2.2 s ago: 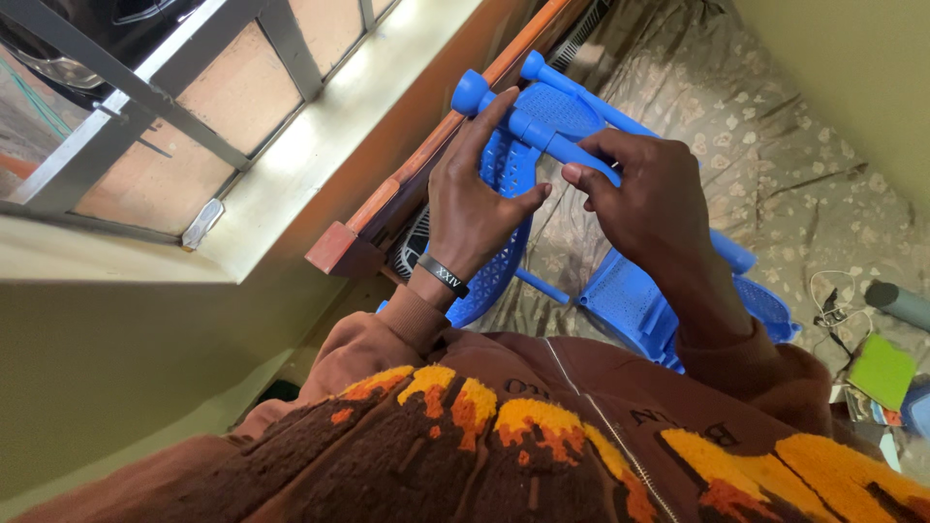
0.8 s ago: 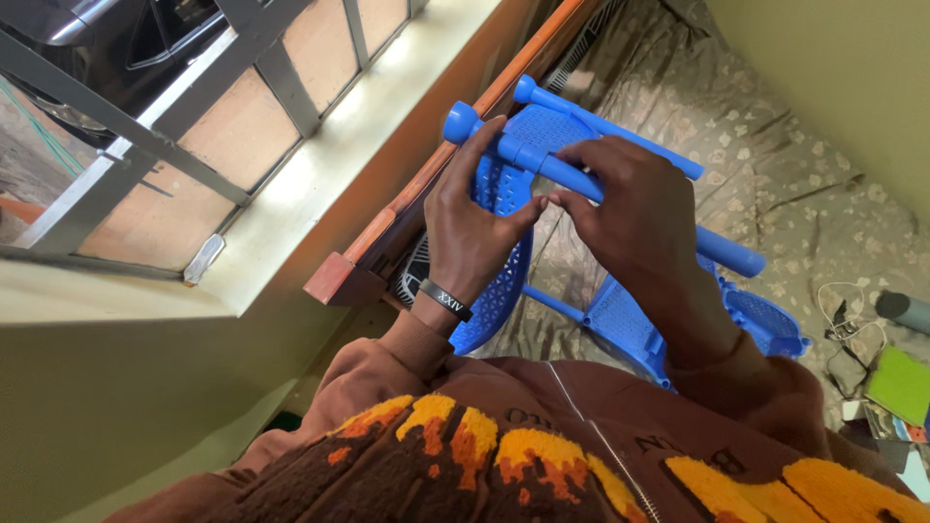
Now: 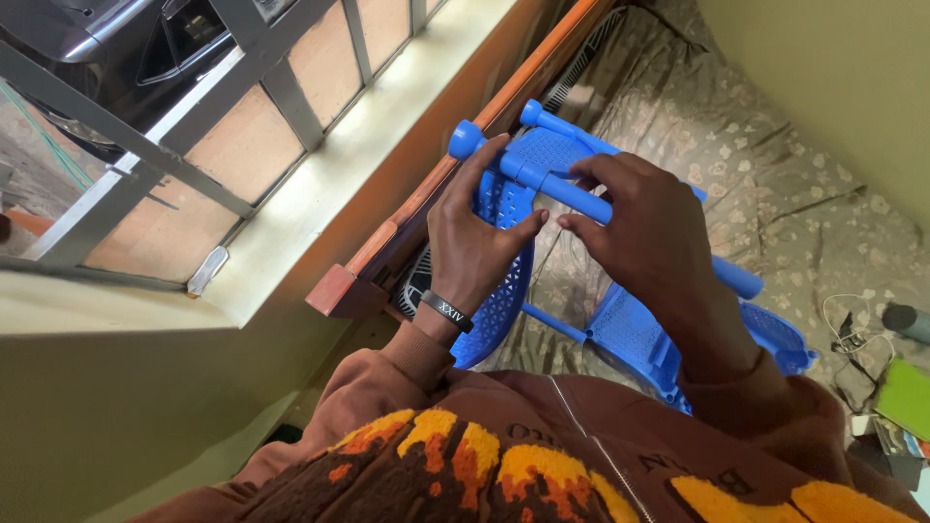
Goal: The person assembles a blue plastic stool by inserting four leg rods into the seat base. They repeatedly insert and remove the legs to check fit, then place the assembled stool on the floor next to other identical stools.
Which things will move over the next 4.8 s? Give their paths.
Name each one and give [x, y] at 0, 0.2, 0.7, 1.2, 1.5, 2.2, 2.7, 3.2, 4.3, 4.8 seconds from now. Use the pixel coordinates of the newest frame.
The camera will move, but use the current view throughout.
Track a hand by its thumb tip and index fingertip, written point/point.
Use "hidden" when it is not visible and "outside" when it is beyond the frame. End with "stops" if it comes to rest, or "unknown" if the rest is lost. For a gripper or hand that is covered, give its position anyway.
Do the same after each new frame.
blue perforated plastic tray base: [516, 215] [513, 214] [515, 213] [509, 213] [501, 218] [495, 218] [527, 247] [529, 244] [535, 245] [513, 252]
blue plastic leg rod: [650, 232] [651, 234] [651, 234] [644, 241] [635, 231] [624, 239] [674, 236] [675, 237] stops
left hand: [543, 215]/[504, 138] [546, 215]/[503, 138] [544, 216]/[504, 139] [541, 213]/[505, 137] [528, 211]/[487, 131] [525, 206]/[464, 121] [532, 192]/[492, 132] [507, 178]/[501, 137] [514, 194]/[513, 148] [482, 186]/[467, 127]
right hand: [559, 218]/[574, 178] [562, 212]/[573, 192] [558, 207]/[568, 186] [562, 214]/[567, 207] [562, 245]/[576, 175] [557, 238]/[580, 210] [525, 225]/[525, 230] [527, 227]/[529, 234] [525, 232]/[522, 229] [528, 235]/[531, 239]

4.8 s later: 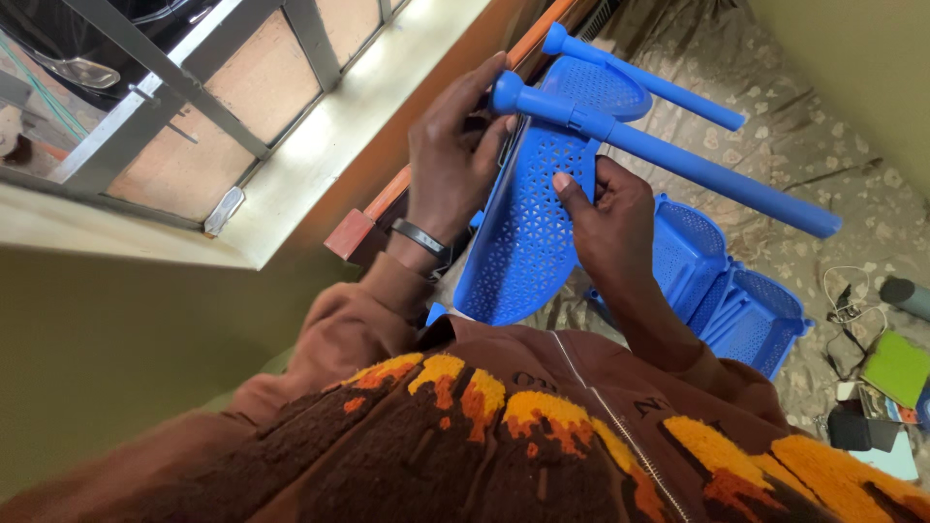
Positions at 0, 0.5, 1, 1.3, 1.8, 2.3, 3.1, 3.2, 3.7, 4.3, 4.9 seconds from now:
blue perforated plastic tray base: [538, 196] [534, 198] [531, 198] [530, 198] [533, 202] [527, 199] [505, 175] [504, 174] [522, 169] [527, 158] [527, 153]
blue plastic leg rod: [722, 180] [716, 176] [708, 176] [706, 178] [706, 182] [706, 188] [630, 171] [630, 169] [631, 199] [641, 169] [626, 194]
left hand: [511, 120]/[499, 50] [495, 133]/[501, 38] [493, 136]/[505, 64] [497, 141]/[509, 80] [503, 151]/[515, 89] [531, 126]/[480, 78] [532, 147]/[489, 123] [525, 146]/[487, 123] [547, 179]/[504, 115] [555, 164]/[500, 111] [551, 181]/[494, 114]
right hand: [555, 178]/[558, 184] [549, 183]/[552, 188] [548, 186]/[546, 190] [546, 190]/[549, 198] [548, 195]/[546, 191] [541, 186]/[544, 192] [619, 196]/[643, 131] [654, 221]/[667, 137] [649, 247]/[647, 182] [643, 195]/[634, 136] [591, 185]/[588, 156]

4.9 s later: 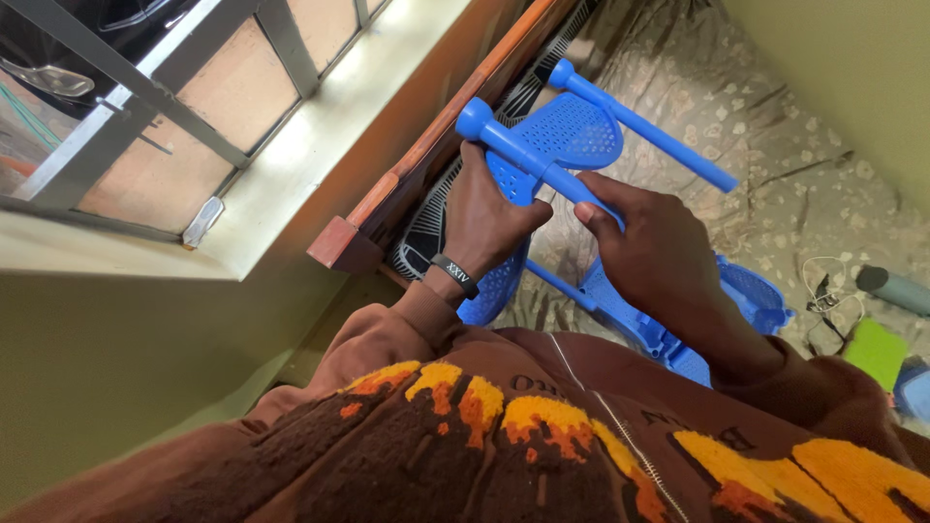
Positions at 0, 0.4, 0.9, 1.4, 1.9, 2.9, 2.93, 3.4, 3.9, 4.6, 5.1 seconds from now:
blue perforated plastic tray base: [520, 182] [518, 190] [521, 195] [520, 187] [523, 189] [515, 212] [516, 210] [528, 202] [534, 206] [552, 198] [590, 191]
blue plastic leg rod: [618, 221] [618, 261] [620, 268] [621, 241] [625, 229] [635, 275] [636, 273] [625, 203] [612, 204] [570, 89] [541, 59]
left hand: [545, 208]/[487, 144] [553, 211]/[492, 141] [551, 216]/[501, 154] [550, 192]/[476, 94] [561, 185]/[459, 84] [566, 202]/[568, 125] [565, 201]/[566, 124] [540, 157]/[507, 71] [534, 154]/[503, 80] [514, 102]/[468, 57] [502, 103]/[454, 80]
right hand: [584, 213]/[579, 184] [587, 210]/[555, 224] [584, 211]/[577, 249] [588, 226]/[587, 179] [597, 225]/[600, 177] [619, 214]/[577, 220] [618, 214]/[578, 222] [640, 248]/[633, 182] [627, 246]/[630, 196] [592, 272]/[612, 216] [563, 306]/[571, 301]

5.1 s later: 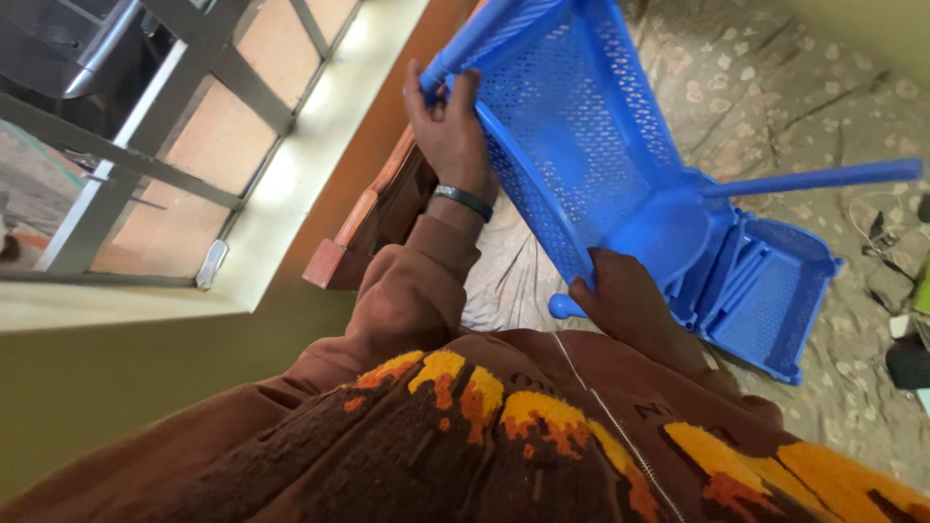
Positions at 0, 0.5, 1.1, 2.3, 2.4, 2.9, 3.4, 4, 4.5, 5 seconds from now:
blue perforated plastic tray base: [581, 153] [594, 132] [559, 183] [535, 184] [552, 184] [542, 172] [542, 174] [582, 205] [611, 214] [599, 218]
blue plastic leg rod: [501, 17] [529, 35] [545, 57] [521, 100] [508, 106] [453, 226] [462, 259] [469, 222] [524, 207] [506, 218]
left hand: [467, 75]/[416, 60] [492, 104]/[462, 108] [489, 145]/[429, 165] [478, 172]/[420, 186] [473, 181]/[418, 196] [475, 246]/[467, 254] [502, 281]/[501, 286] [537, 266]/[532, 272] [521, 280]/[513, 287] [586, 253]/[584, 264]
right hand: [571, 280]/[580, 272] [619, 240]/[621, 222] [567, 86]/[602, 1] [593, 201]/[567, 238] [594, 223]/[562, 261] [559, 233]/[556, 229] [545, 239]/[553, 230] [541, 271]/[544, 269] [562, 268]/[560, 267] [655, 286]/[652, 294]

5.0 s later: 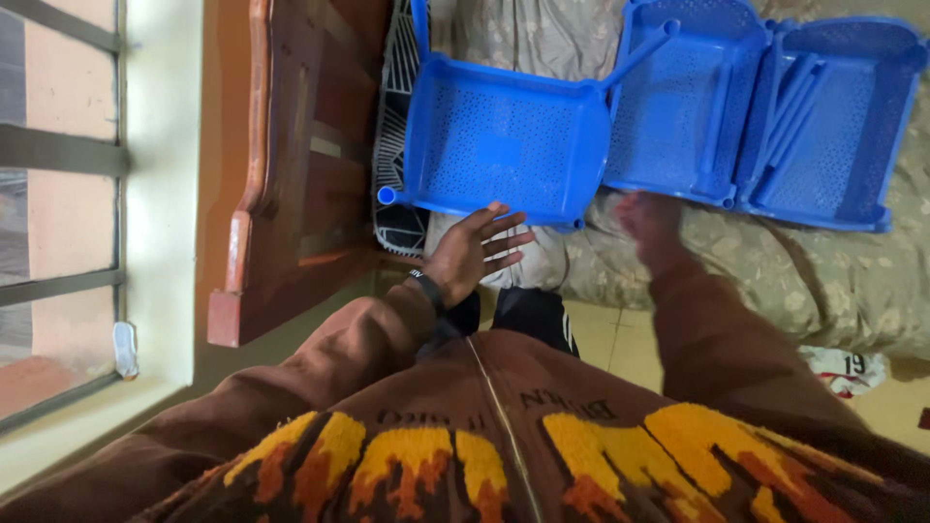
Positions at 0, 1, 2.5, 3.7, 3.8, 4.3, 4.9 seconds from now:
blue perforated plastic tray base: [504, 145] [504, 145] [447, 82] [228, 54] [229, 42] [209, 61] [227, 96]
blue plastic leg rod: [388, 195] [388, 195] hidden hidden hidden hidden outside
blue plastic leg rod: [715, 128] [730, 86] [637, 122] [472, 198] [383, 207] [305, 87] [254, 75]
left hand: [495, 202]/[513, 205] [542, 136]/[584, 132] [385, 228]/[381, 196] [264, 107]/[201, 85] [251, 87]/[175, 88] [189, 96]/[3, 117] [189, 98]/[16, 59]
right hand: [636, 179]/[637, 189] [686, 137]/[701, 142] [563, 154]/[561, 143] [384, 279]/[383, 278] [365, 308]/[381, 264] [340, 201]/[310, 93] [273, 196]/[218, 80]

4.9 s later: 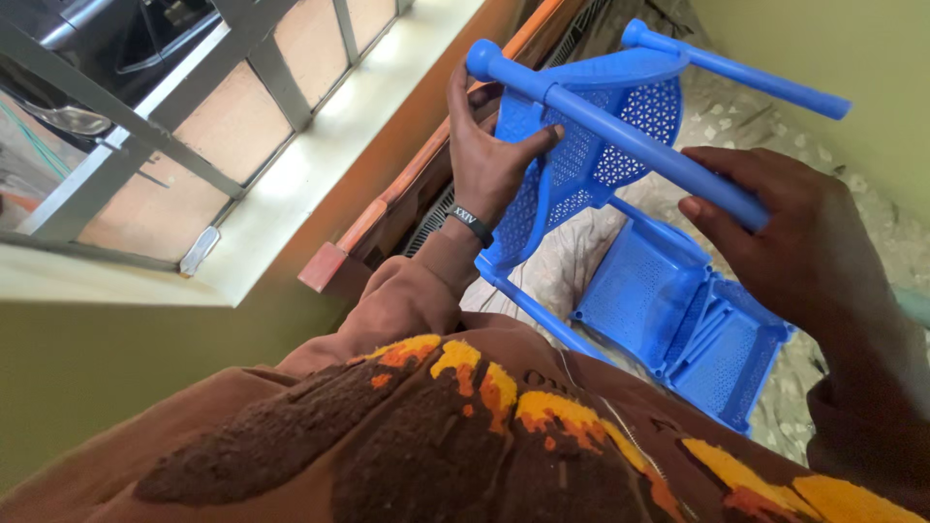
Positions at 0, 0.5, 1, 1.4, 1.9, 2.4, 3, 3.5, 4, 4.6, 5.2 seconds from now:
blue perforated plastic tray base: [574, 145] [564, 125] [547, 133] [537, 136] [534, 150] [532, 151] [538, 147] [538, 150] [541, 156] [553, 163] [563, 194]
blue plastic leg rod: [767, 84] [746, 56] [726, 46] [707, 55] [704, 81] [689, 76] [698, 65] [688, 79] [698, 96] [675, 100] [716, 61]
blue plastic leg rod: [657, 157] [657, 147] [666, 142] [658, 153] [655, 166] [649, 157] [642, 162] [638, 162] [641, 177] [658, 168] [754, 133]
left hand: [561, 134]/[472, 55] [548, 116]/[460, 45] [549, 124]/[412, 33] [543, 108]/[453, 48] [545, 126]/[462, 61] [544, 126]/[467, 79] [556, 134]/[480, 83] [556, 133]/[484, 89] [561, 140]/[490, 91] [573, 134]/[502, 97] [540, 111]/[471, 51]
right hand: [682, 206]/[690, 157] [689, 193]/[709, 163] [696, 202]/[708, 139] [697, 178]/[684, 165] [666, 173]/[644, 152] [675, 189]/[667, 169] [618, 183]/[607, 129] [598, 171]/[608, 136] [608, 200]/[596, 129] [618, 153]/[619, 182] [557, 183]/[575, 156]

